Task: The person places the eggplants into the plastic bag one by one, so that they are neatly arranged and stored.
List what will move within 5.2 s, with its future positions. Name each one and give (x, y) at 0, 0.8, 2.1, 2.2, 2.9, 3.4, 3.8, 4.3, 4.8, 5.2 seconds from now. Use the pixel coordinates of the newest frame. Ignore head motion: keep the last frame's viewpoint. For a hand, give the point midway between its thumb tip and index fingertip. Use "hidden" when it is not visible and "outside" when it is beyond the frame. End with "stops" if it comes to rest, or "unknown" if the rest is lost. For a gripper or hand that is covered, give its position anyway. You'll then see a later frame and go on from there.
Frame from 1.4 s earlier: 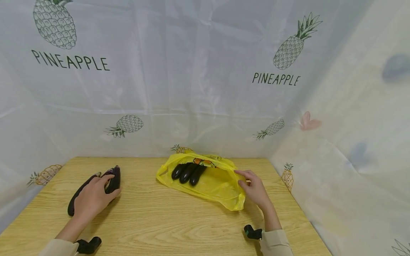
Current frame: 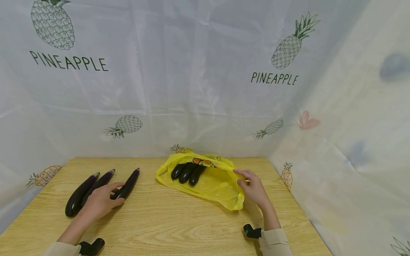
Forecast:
dark purple eggplant: (127, 186) (146, 185) (193, 184) (196, 182) (202, 178) (203, 178) stops
left hand: (122, 194) (141, 194) (190, 192) (193, 191) (201, 186) (202, 187) (203, 185) stops

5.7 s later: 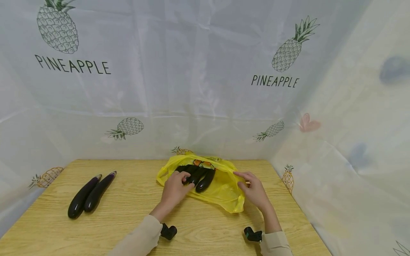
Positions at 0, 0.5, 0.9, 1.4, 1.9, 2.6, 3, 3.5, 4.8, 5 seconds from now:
dark purple eggplant: (98, 191) (98, 191) (98, 191) (98, 191) (98, 191) (101, 188) (105, 190) (113, 190) (175, 190) (186, 191)
left hand: (192, 183) (175, 182) (154, 183) (120, 188) (100, 190) (94, 199) (96, 200) (104, 200) (169, 199) (180, 200)

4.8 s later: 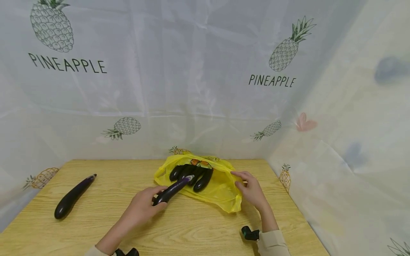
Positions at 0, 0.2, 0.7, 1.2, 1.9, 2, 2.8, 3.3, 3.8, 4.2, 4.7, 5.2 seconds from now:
dark purple eggplant: (172, 191) (183, 191) (203, 188) (209, 183) stops
left hand: (167, 199) (178, 200) (199, 195) (207, 189) (210, 191) (210, 191) (210, 190) (212, 188) (212, 188) (204, 184) (170, 178) (121, 178)

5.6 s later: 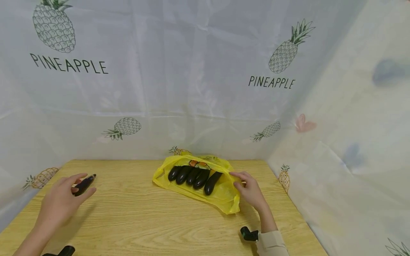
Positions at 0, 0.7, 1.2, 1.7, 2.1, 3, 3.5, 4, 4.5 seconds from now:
dark purple eggplant: (81, 188) (81, 188) (76, 193) (76, 193) (82, 192) (131, 183) (163, 186) (190, 188) (207, 186)
left hand: (87, 184) (62, 197) (64, 202) (64, 206) (71, 203) (123, 192) (156, 197) (184, 199) (203, 198)

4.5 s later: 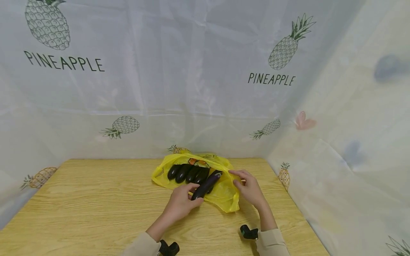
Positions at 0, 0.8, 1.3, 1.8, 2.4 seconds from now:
dark purple eggplant: (206, 186) (217, 183) stops
left hand: (202, 197) (216, 192) (218, 194) (218, 195) (221, 191)

